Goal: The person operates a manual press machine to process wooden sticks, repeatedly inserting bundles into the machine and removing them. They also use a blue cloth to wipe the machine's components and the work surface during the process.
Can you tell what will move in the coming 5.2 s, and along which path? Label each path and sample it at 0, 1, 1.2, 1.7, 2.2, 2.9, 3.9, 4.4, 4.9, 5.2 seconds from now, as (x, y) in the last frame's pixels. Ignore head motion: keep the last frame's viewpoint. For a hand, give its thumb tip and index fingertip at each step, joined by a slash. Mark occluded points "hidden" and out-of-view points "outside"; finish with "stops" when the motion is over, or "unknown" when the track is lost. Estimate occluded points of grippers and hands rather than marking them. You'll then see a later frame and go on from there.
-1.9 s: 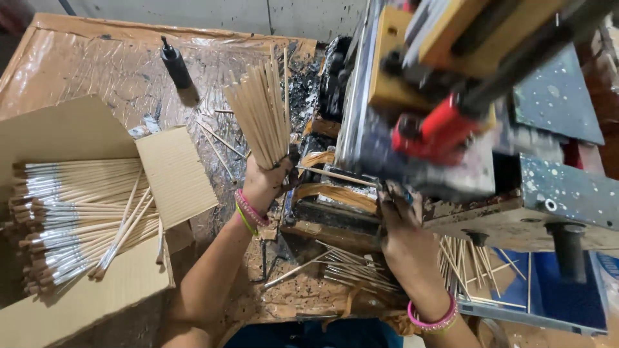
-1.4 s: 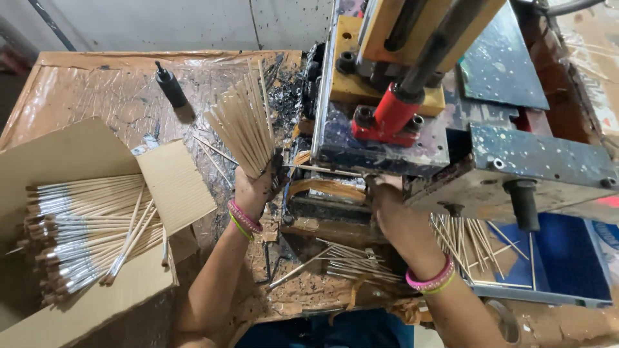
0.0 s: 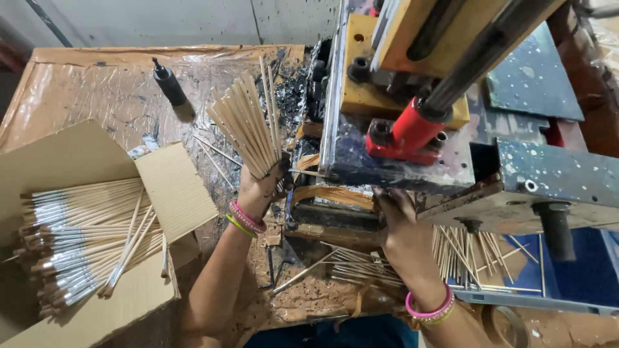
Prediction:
bundle of wooden-handled brushes: (251, 133) (312, 266) (264, 211) (255, 133) (253, 135) (285, 260) (251, 132) (202, 211) (245, 179) (255, 131)
wooden-handled brush: hidden (361, 277) (334, 250) (329, 178) (334, 180) hidden hidden hidden hidden hidden
wooden-handled brush: hidden hidden hidden hidden hidden (353, 274) (311, 174) (460, 251) hidden hidden
wooden-handled brush: hidden hidden hidden hidden hidden hidden hidden hidden (321, 224) (326, 179)
left hand: (277, 164)/(279, 156) (289, 278)/(299, 270) (272, 244)/(285, 226) (277, 166)/(278, 158) (276, 168)/(280, 170) (276, 270)/(285, 255) (271, 166)/(274, 158) (243, 227)/(241, 215) (258, 214)/(266, 197) (270, 171)/(274, 158)
right hand: (388, 224)/(380, 194) (413, 287)/(417, 266) (396, 262)/(390, 247) (389, 221)/(379, 194) (389, 212)/(379, 189) (402, 282)/(401, 264) (389, 210)/(379, 191) (460, 285)/(467, 267) (385, 248)/(375, 229) (389, 216)/(372, 187)

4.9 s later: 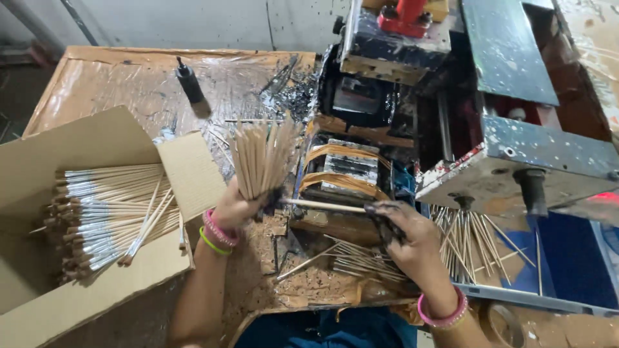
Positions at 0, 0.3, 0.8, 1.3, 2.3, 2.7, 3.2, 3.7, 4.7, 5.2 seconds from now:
bundle of wooden-handled brushes: (259, 164) (269, 124) (268, 127) (220, 194) (271, 125) (259, 138) (305, 239) (266, 121) (242, 213) (293, 212)
wooden-handled brush: (327, 206) (333, 166) (335, 166) (451, 237) hidden hidden hidden hidden hidden hidden
wooden-handled brush: hidden hidden hidden hidden (317, 162) (334, 168) hidden hidden hidden hidden
wooden-handled brush: hidden hidden hidden hidden hidden hidden (353, 256) (333, 165) (405, 206) hidden
left hand: (269, 197)/(277, 182) (281, 160)/(286, 149) (280, 161)/(285, 155) (251, 214)/(253, 203) (283, 159)/(287, 148) (273, 167)/(280, 157) (302, 258)/(311, 247) (285, 159)/(288, 153) (256, 222)/(254, 215) (288, 233)/(297, 224)
right hand: (386, 230)/(376, 211) (390, 201)/(375, 174) (388, 194)/(382, 175) (448, 270)/(457, 254) (392, 208)/(381, 183) (390, 199)/(376, 179) (417, 278)/(419, 260) (385, 199)/(368, 175) (441, 246)/(442, 232) (387, 248)/(386, 232)

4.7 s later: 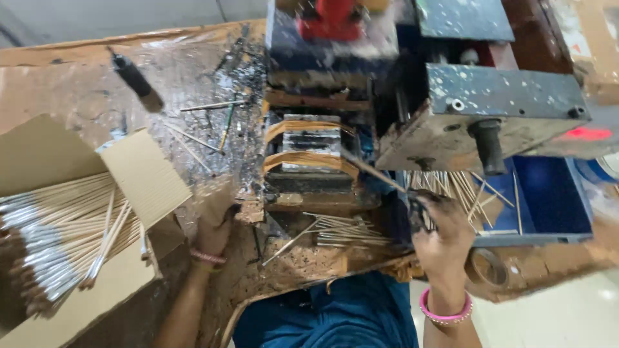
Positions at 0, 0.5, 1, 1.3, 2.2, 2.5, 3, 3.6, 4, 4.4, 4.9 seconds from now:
bundle of wooden-handled brushes: (215, 201) (260, 195) (214, 99) (219, 103) (307, 222) (201, 113) (222, 99) (200, 162) (295, 216) (217, 99) (223, 100)
wooden-handled brush: hidden (318, 215) (300, 137) (278, 138) hidden hidden hidden hidden hidden hidden hidden
wooden-handled brush: hidden hidden hidden hidden (338, 230) (285, 152) (275, 139) (357, 178) hidden hidden hidden
wooden-handled brush: hidden hidden hidden hidden hidden hidden hidden hidden (325, 233) (294, 142) (278, 140)
left hand: (231, 208)/(228, 201) (259, 218)/(267, 207) (247, 137)/(250, 136) (248, 137)/(252, 139) (286, 242)/(298, 229) (232, 149)/(238, 145) (247, 137)/(249, 130) (229, 183)/(236, 181) (274, 242)/(283, 234) (242, 140)/(247, 135) (244, 140)/(248, 135)
right hand: (414, 210)/(414, 196) (359, 220)/(356, 205) (362, 173)/(348, 147) (368, 177)/(356, 150) (375, 228)/(372, 212) (353, 178)/(332, 156) (361, 178)/(347, 150) (403, 209)/(403, 193) (374, 230)/(371, 210) (356, 164)/(331, 145) (364, 174)/(352, 150)

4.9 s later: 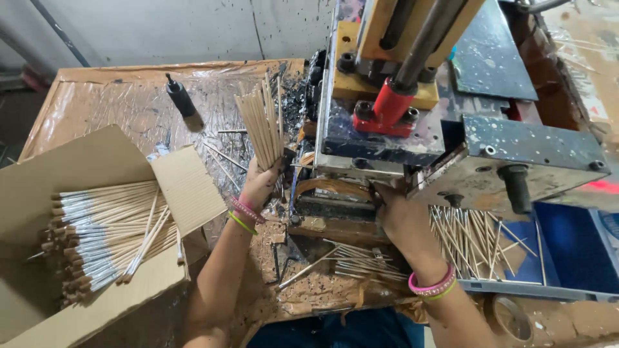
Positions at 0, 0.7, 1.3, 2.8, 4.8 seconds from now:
bundle of wooden-handled brushes: (262, 130) (217, 243) (253, 131) (266, 193) hidden
left hand: (277, 166)/(280, 161) (249, 250)/(250, 248) (277, 165)/(280, 163) (276, 220)/(282, 213) unknown
right hand: (387, 204)/(377, 181) (434, 273)/(440, 260) (380, 200)/(358, 174) (376, 236)/(378, 217) (477, 235)/(517, 206)

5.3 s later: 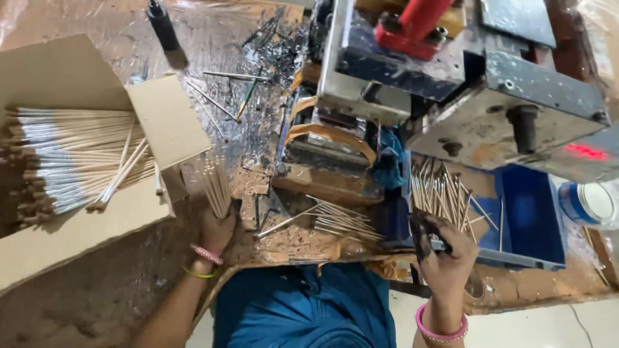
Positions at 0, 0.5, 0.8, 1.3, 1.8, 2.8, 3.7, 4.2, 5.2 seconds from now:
bundle of wooden-handled brushes: (218, 191) (223, 193) (228, 196) (224, 202) (228, 207) (228, 197) (227, 196) (225, 194) (219, 196)
blue cloth: (389, 162) (408, 174) (373, 148) (366, 141) (361, 151) (384, 150) (384, 127) (424, 177) (380, 165)
right hand: (424, 229)/(429, 212) (411, 182)/(424, 169) (351, 172)/(374, 151) (346, 169)/(343, 131) (342, 167)/(343, 127) (389, 154)/(393, 143) (347, 143)/(333, 121) (430, 171)/(441, 165) (396, 186)/(397, 161)

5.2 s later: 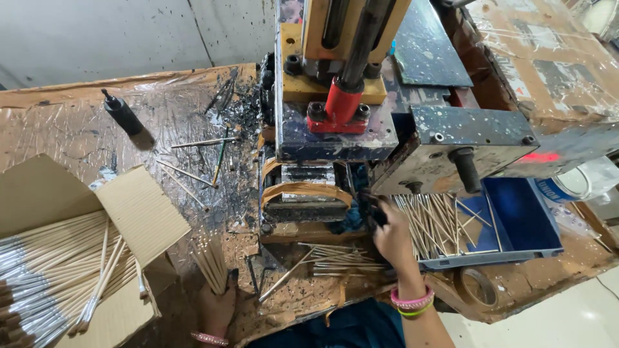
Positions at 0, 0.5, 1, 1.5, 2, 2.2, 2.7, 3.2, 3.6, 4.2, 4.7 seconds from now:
bundle of wooden-handled brushes: (212, 265) (229, 252) (220, 276) stops
left hand: (231, 280)/(226, 278) (225, 282)/(212, 272) (219, 303)/(195, 287) (221, 304)/(190, 284) (177, 290)/(152, 278) (180, 276)/(165, 268) (255, 281)/(248, 270) (299, 283)/(305, 260) (321, 274)/(324, 257) (320, 225)/(339, 219) (326, 182)/(340, 182)
right hand: (377, 220)/(372, 197) (409, 239)/(406, 230) (394, 268)/(394, 259) (385, 274)/(380, 260) (378, 278)/(373, 267) (377, 277)/(372, 266) (331, 304)/(320, 288) (350, 285)/(348, 269) (365, 279)/(357, 267) (338, 254)/(342, 240) (331, 211)/(336, 200)

